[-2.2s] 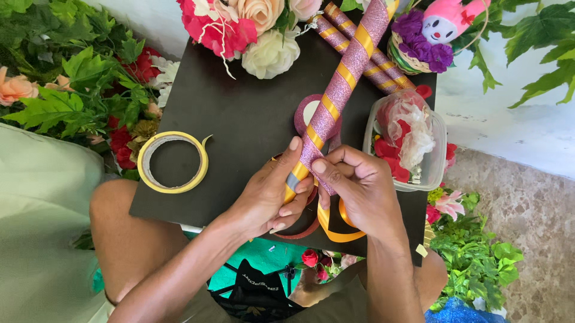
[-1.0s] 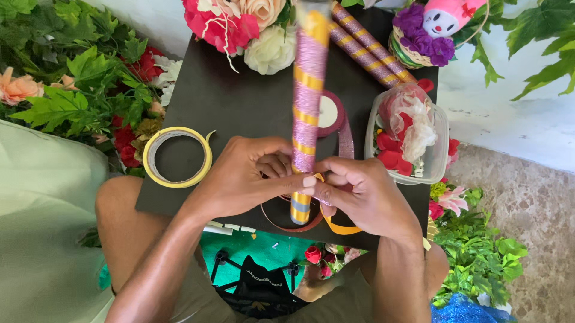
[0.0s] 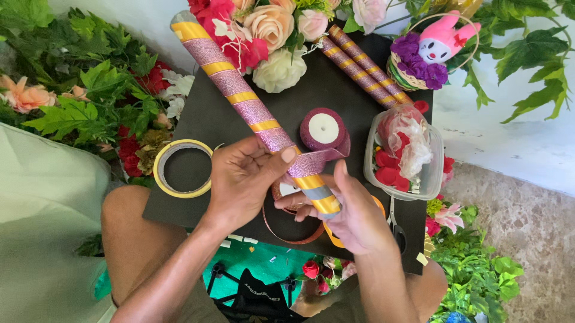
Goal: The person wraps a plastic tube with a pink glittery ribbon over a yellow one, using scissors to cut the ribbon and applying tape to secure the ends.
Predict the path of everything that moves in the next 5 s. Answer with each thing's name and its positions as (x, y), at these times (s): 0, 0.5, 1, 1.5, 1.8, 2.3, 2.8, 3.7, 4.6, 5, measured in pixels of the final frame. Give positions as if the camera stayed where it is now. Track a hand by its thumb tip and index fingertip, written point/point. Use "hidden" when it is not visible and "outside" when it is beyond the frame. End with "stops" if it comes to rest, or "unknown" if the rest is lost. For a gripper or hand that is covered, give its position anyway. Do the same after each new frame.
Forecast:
tube wrapped in pink and yellow ribbon: (253, 112) (254, 116) (257, 123) (247, 135) (247, 135) (251, 139) (250, 142) (250, 141) (248, 144) (248, 146)
left hand: (295, 155)/(294, 152) (308, 158)/(303, 155) (314, 164)/(309, 156) (301, 148)/(306, 157) (304, 150)/(310, 157) (304, 152)/(306, 155) (303, 155)/(306, 152) (307, 157)/(306, 158) (305, 155)/(300, 159) (307, 160)/(305, 160)
right hand: (339, 165)/(288, 182) (317, 167)/(314, 165) (320, 162)/(320, 160) (312, 165)/(319, 156) (313, 163)/(318, 158) (312, 161)/(318, 153) (311, 161)/(314, 154) (313, 160)/(312, 158) (312, 161)/(314, 154) (316, 161)/(318, 154)

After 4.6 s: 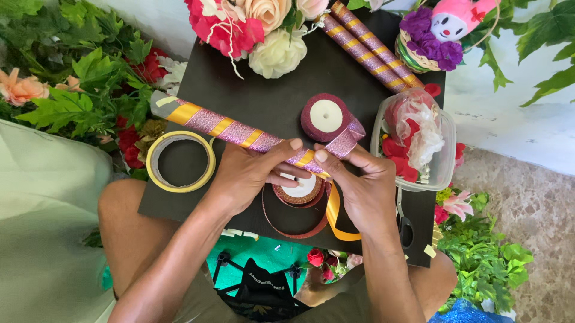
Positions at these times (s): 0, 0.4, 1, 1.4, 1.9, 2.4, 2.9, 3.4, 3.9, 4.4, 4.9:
tube wrapped in pink and yellow ribbon: (243, 135) (243, 138) (249, 135) (245, 135) (242, 138) (238, 139) (240, 141) (239, 142) (237, 144) stops
left hand: (305, 147)/(299, 151) (306, 152)/(305, 152) (310, 149)/(307, 146) (312, 150)/(308, 143) (314, 155)/(310, 144) (308, 152)/(303, 151) (313, 152)/(310, 149) (312, 149)/(310, 149) (311, 155)/(308, 154) (314, 157)/(312, 149) (310, 152)/(308, 153)
right hand: (313, 153)/(314, 145) (317, 153)/(319, 145) (322, 151)/(326, 144) (319, 150)/(321, 145) (323, 152)/(325, 146) (321, 152)/(323, 142) (321, 149)/(323, 139) (320, 152)/(323, 143) (323, 151)/(323, 145) (325, 153)/(325, 142) (320, 155)/(321, 144)

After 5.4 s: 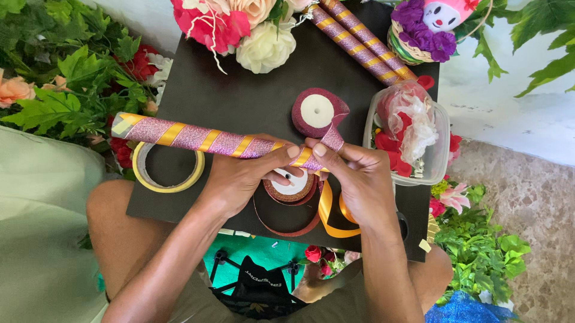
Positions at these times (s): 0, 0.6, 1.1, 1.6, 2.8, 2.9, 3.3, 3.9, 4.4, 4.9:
right hand: (314, 149)/(314, 140) (316, 150)/(318, 137) (314, 150)/(312, 146) (313, 157)/(309, 155) (318, 154)/(314, 148) (316, 156)/(309, 150) (321, 148)/(319, 137) (319, 151)/(314, 148) (319, 151)/(315, 156) (321, 152)/(317, 158)

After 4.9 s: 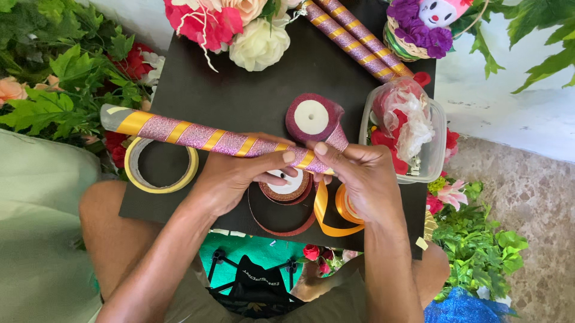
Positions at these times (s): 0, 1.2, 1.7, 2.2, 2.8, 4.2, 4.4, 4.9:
tube wrapped in pink and yellow ribbon: (216, 140) (213, 143) (207, 142) (205, 129) (190, 127) (200, 115) stops
pink glitter ribbon roll: (311, 117) (311, 118) (311, 119) (313, 121) (309, 127) stops
black-handled scissors: (396, 220) (396, 220) (396, 220) (396, 220) (396, 220) (406, 229) (395, 264) (308, 250)
left hand: (298, 159)/(296, 146) (300, 163)/(297, 149) (293, 168)/(291, 147) (313, 165)/(305, 144) (306, 178)/(293, 150) (289, 192)/(281, 180) (287, 190)/(280, 177) (279, 192)/(274, 178)
right hand: (317, 151)/(313, 156) (323, 155)/(319, 156) (313, 156)/(310, 167) (315, 152)/(311, 158) (301, 155)/(299, 164) (401, 252)/(405, 253) (388, 283)/(381, 271) (317, 270)/(300, 272)

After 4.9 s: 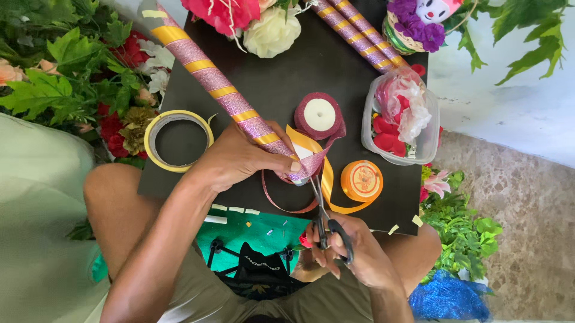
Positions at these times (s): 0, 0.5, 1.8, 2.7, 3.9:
tube wrapped in pink and yellow ribbon: (223, 93) (228, 94) (234, 97) (229, 98) (224, 113)
black-handled scissors: (326, 220) (320, 210) (319, 210) (327, 208) (385, 196)
left hand: (297, 167)/(292, 155) (293, 171)/(290, 158) (295, 176)/(289, 161) (290, 175)/(289, 159) (311, 183)/(312, 155)
right hand: (336, 237)/(314, 244) (318, 230)/(316, 229) (315, 226)/(326, 234) (320, 223)/(328, 236) (386, 200)/(403, 212)

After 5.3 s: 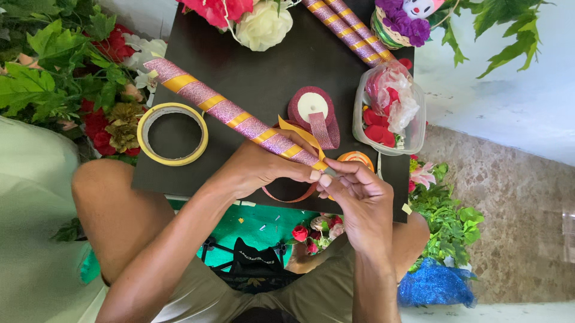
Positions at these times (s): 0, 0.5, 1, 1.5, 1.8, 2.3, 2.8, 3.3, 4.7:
tube wrapped in pink and yellow ribbon: (235, 118) (205, 102) (191, 99) (194, 98) (195, 99) (214, 101) (217, 101) (217, 102) (218, 106)
small piece of masking tape: (248, 204) (248, 204) (248, 204) (247, 204) (256, 214) (310, 169) (311, 165) (312, 162) (314, 167)
left hand: (317, 182)/(318, 151) (295, 155)/(289, 135) (286, 148)/(284, 132) (289, 151)/(285, 135) (289, 154)/(286, 138) (304, 173)/(306, 145) (303, 174)/(304, 147) (304, 176)/(302, 148) (307, 176)/(307, 146)
right hand: (322, 181)/(327, 161) (308, 208)/(307, 212) (255, 208)/(252, 212) (255, 207)/(253, 214) (261, 222)/(263, 223) (318, 171)/(323, 172) (312, 170)/(320, 167) (307, 169)/(322, 154) (317, 175)/(318, 158)

